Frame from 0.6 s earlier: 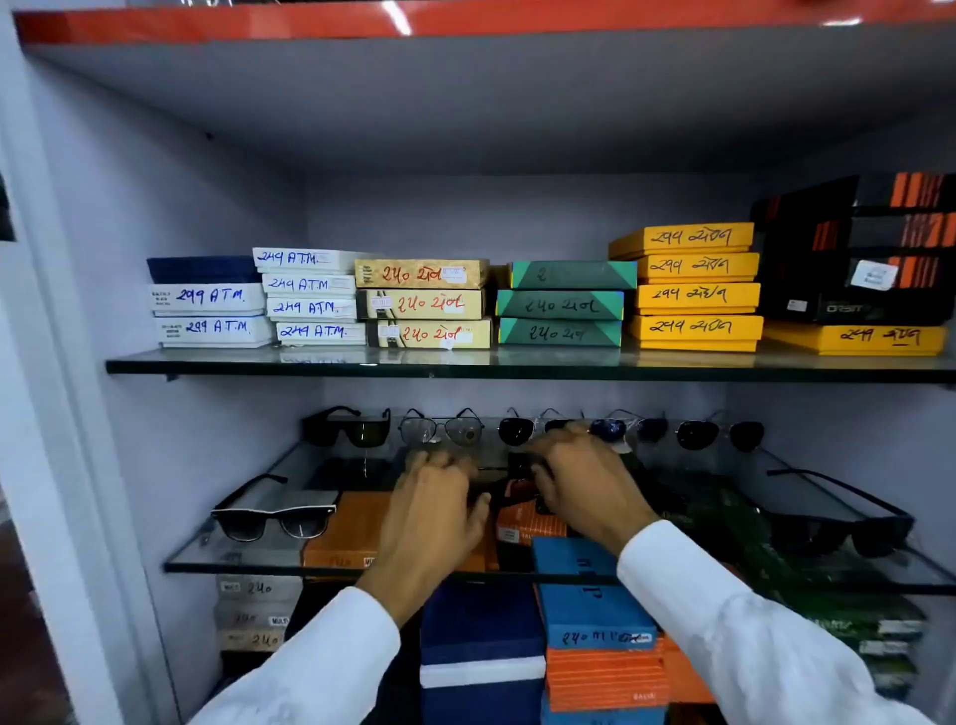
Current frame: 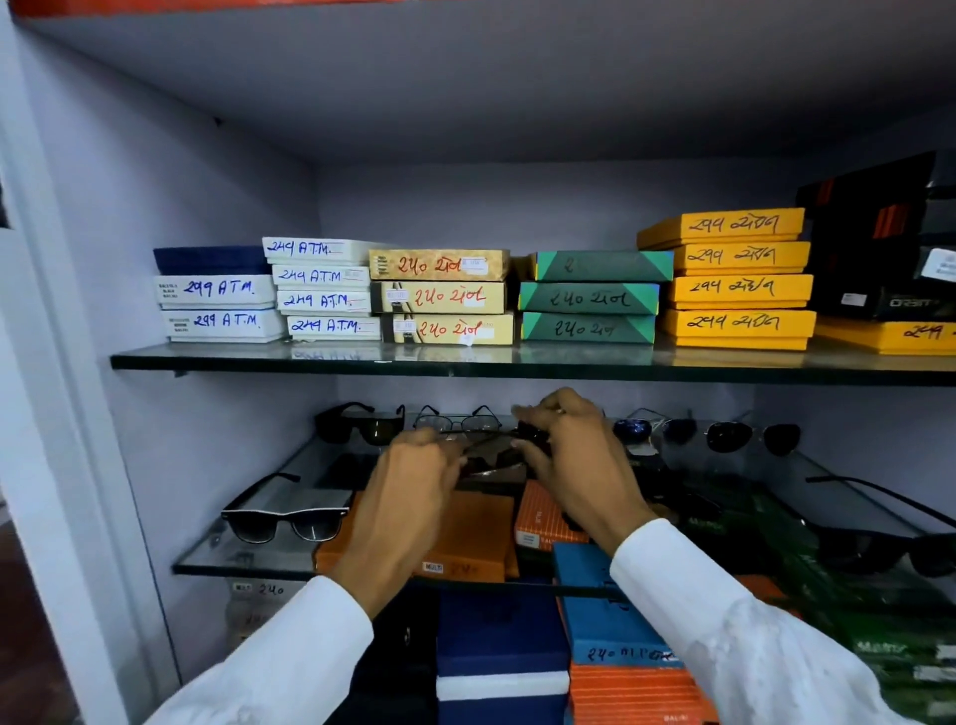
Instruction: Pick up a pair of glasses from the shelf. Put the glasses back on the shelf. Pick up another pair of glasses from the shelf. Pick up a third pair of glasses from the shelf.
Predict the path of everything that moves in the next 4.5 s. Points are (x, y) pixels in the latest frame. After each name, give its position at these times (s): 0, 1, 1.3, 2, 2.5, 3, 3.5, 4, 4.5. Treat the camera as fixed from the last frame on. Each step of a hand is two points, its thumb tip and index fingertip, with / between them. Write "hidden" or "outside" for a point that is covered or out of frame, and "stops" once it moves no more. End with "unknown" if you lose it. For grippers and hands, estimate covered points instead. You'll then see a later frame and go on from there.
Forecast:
brown-tinted square sunglasses: (487, 457) (427, 531) stops
brown-tinted rounded sunglasses: hidden hidden hidden (596, 497) (558, 501) (562, 527) (571, 527) stops
dark-framed glasses: hidden hidden hidden (619, 479) (619, 479) (619, 479) (619, 479) (723, 481) (755, 515)
left hand: (460, 451)/(463, 447) (386, 491)/(390, 490) (414, 471)/(408, 477) (589, 496)/(578, 494) (510, 469)/(524, 461) (523, 495)/(526, 491) (605, 465)/(597, 462) (644, 441)/(639, 441) (643, 475)/(641, 472)
right hand: (519, 439)/(515, 401) (488, 495)/(489, 504) (490, 476)/(512, 497) (619, 484)/(618, 471) (626, 461)/(634, 463) (615, 494)/(623, 500) (684, 494)/(681, 471) (720, 461)/(707, 438) (762, 475)/(762, 473)

